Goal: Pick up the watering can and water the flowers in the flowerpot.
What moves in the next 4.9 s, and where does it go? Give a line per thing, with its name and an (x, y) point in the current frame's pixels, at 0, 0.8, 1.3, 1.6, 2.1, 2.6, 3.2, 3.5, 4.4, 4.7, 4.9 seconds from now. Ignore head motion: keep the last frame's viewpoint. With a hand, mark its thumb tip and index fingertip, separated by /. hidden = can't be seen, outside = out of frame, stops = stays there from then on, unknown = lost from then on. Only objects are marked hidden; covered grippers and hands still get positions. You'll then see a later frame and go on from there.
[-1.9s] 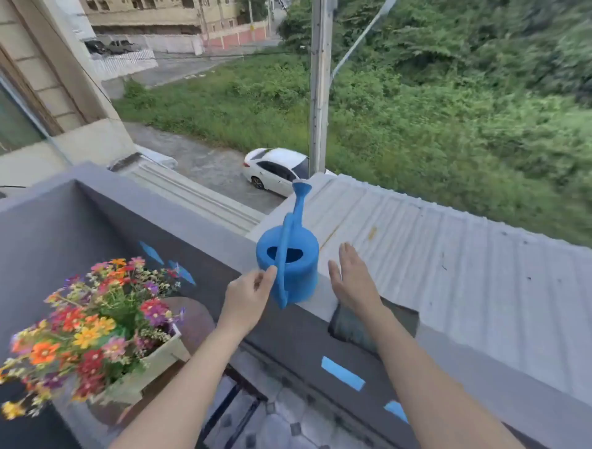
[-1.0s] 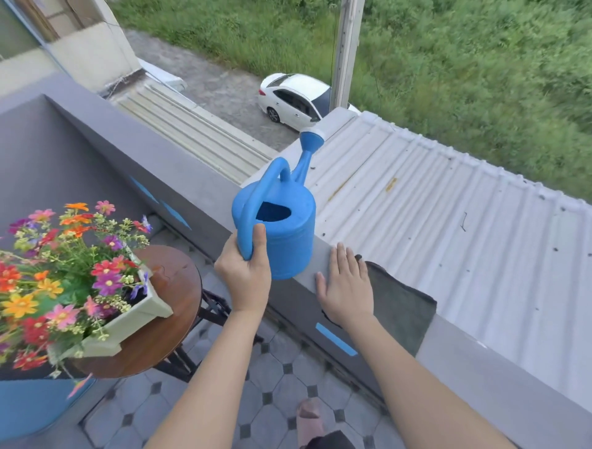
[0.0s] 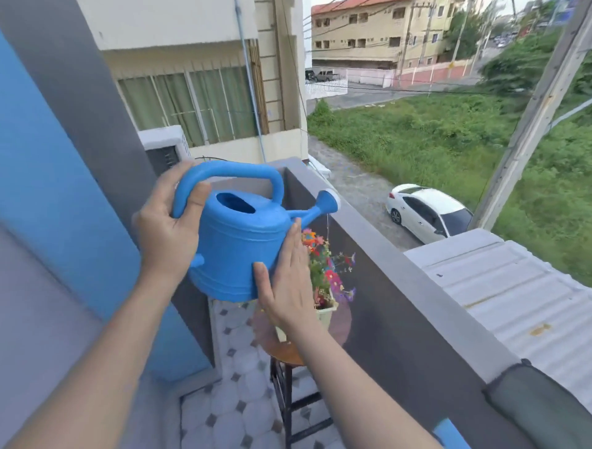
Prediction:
blue watering can: (239, 241) (134, 267) (117, 271) (137, 253) (145, 246) (143, 238) (148, 234) (146, 244) (147, 246) (115, 254) (113, 248)
left hand: (196, 181)/(191, 160) (135, 170)/(140, 159) (154, 165)/(159, 152) (163, 137)/(170, 129) (192, 127)/(199, 121) (175, 123)/(177, 117) (171, 124)/(175, 120) (182, 130)/(182, 121) (179, 135)/(183, 123) (166, 146)/(173, 138) (153, 139)/(162, 129)
right hand: (254, 259)/(292, 225) (152, 296)/(212, 253) (136, 306)/(209, 264) (150, 282)/(229, 245) (158, 275)/(237, 245) (166, 272)/(209, 220) (166, 267)/(212, 211) (167, 276)/(211, 217) (158, 282)/(207, 223) (126, 296)/(187, 239) (128, 284)/(186, 232)

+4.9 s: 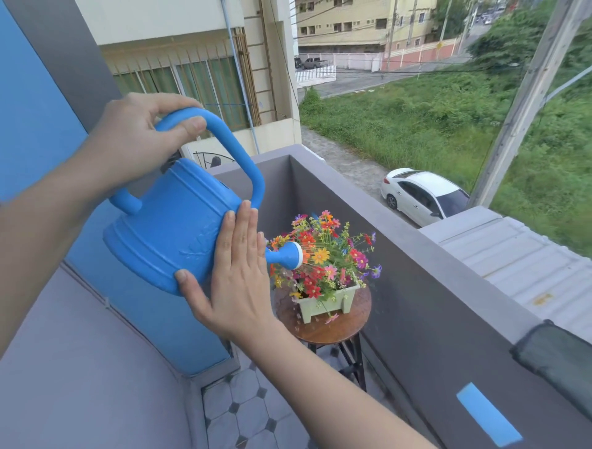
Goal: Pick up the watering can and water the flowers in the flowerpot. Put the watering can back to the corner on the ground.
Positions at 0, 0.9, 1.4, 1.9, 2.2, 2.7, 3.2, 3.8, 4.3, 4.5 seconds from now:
blue watering can: (174, 226) (176, 210) (183, 223) (181, 213) (212, 210) (211, 204) (204, 207) (199, 263) (190, 347) (207, 381)
left hand: (201, 116)/(205, 107) (191, 100)/(193, 95) (212, 113)/(212, 107) (226, 112)/(223, 104) (244, 103)/(243, 95) (251, 93)/(249, 87) (221, 102)/(221, 98) (147, 229)/(150, 257) (165, 364)/(175, 386) (195, 399)/(202, 410)
right hand: (185, 263)/(237, 209) (198, 245)/(232, 188) (195, 261)/(240, 198) (202, 253)/(244, 194) (225, 245)/(270, 186) (228, 238)/(274, 179) (228, 238)/(255, 184) (198, 270)/(229, 225) (203, 365)/(209, 327) (219, 391)/(222, 360)

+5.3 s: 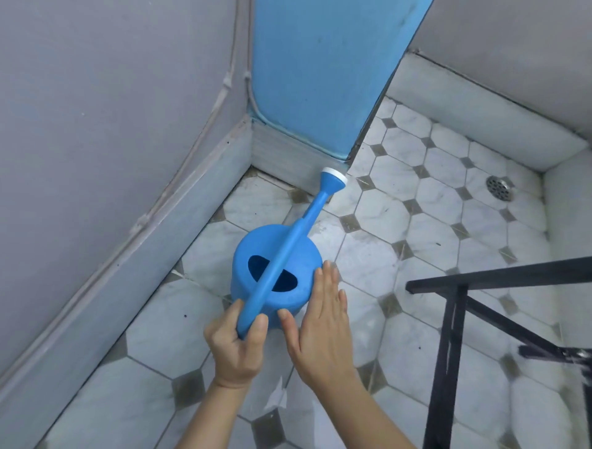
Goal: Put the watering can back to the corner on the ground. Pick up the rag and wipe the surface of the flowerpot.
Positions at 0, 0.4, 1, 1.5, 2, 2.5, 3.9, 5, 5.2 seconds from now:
blue watering can: (276, 268) (346, 324) stops
left hand: (255, 304)/(250, 326) (242, 318)/(238, 280) unknown
right hand: (285, 300)/(319, 269) (291, 314)/(335, 259) unknown

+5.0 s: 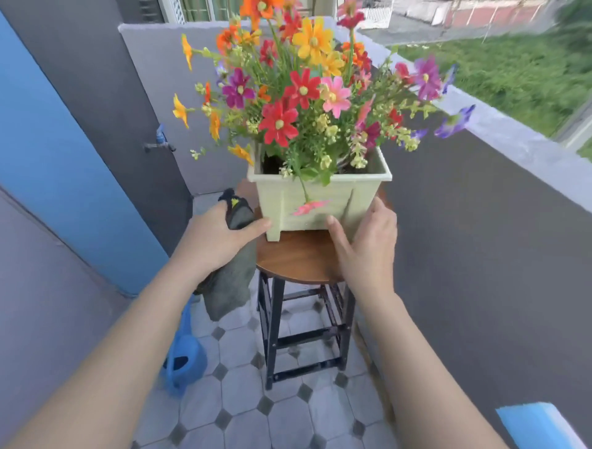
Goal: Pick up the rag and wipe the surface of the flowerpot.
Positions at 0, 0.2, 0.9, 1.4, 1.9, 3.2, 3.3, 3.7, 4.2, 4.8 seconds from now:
dark gray and yellow rag: (229, 270) (243, 269) (166, 18) hidden hidden hidden hidden hidden hidden hidden
pale green flowerpot with colorful flowers: (317, 176) (316, 175) outside hidden hidden hidden hidden hidden hidden hidden
left hand: (274, 216)/(245, 220) (290, 215)/(261, 207) outside unknown
right hand: (327, 219)/(356, 204) (327, 218)/(346, 209) outside unknown

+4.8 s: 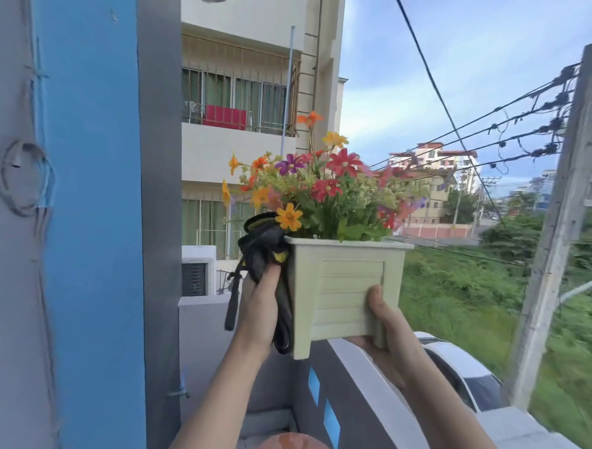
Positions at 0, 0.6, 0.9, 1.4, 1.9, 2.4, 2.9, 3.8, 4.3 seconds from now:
dark gray and yellow rag: (270, 259) (275, 262) (281, 262) (247, 283) (227, 281) (271, 272) (276, 285) (299, 331) (273, 300)
pale green flowerpot with colorful flowers: (342, 261) (348, 260) (346, 260) (339, 262) (300, 241) (321, 246) (333, 249) (357, 237) (363, 233)
left hand: (286, 259)/(304, 255) (293, 262)/(297, 271) (296, 263)/(304, 276) (278, 277)/(279, 276) (262, 275)/(245, 317) (290, 282)/(284, 246) (285, 323)/(304, 273) (278, 341)/(306, 335) (251, 316)/(286, 300)
right hand: (372, 296)/(344, 283) (384, 302)/(347, 291) (374, 291)/(340, 287) (401, 311)/(359, 292) (387, 276)/(387, 255) (325, 291)/(339, 254) (334, 295)/(343, 268) (370, 279)/(381, 245) (379, 279)/(378, 249)

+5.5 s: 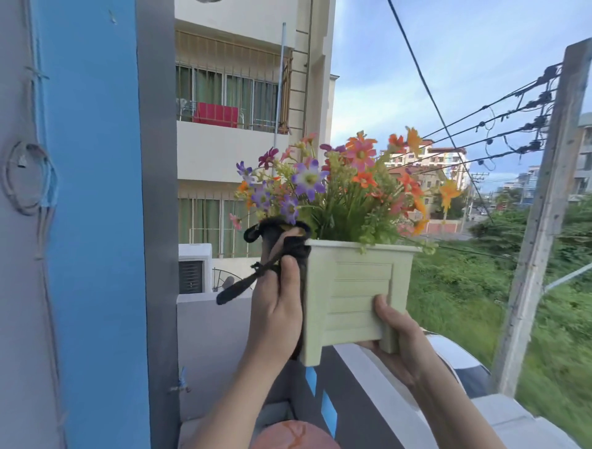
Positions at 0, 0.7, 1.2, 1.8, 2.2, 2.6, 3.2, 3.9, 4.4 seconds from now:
dark gray and yellow rag: (282, 248) (271, 260) (256, 282) (231, 285) (254, 278) (271, 268) (278, 251) (278, 282) (285, 241)
pale green flowerpot with colorful flowers: (352, 264) (350, 265) (341, 272) (306, 264) (316, 263) (331, 253) (341, 241) (344, 242) (344, 253)
left hand: (291, 252)/(310, 263) (290, 268)/(290, 263) (268, 258)/(275, 261) (257, 261)/(247, 290) (265, 275)/(269, 290) (282, 283)/(277, 240) (285, 257)/(279, 220) (278, 278)/(283, 263) (290, 249)/(291, 222)
right hand: (379, 314)/(348, 291) (402, 325)/(362, 299) (396, 329)/(358, 302) (356, 285)/(378, 268) (318, 302)/(332, 267) (329, 307)/(329, 279) (343, 280)/(345, 258) (380, 296)/(345, 277) (375, 312)/(338, 288)

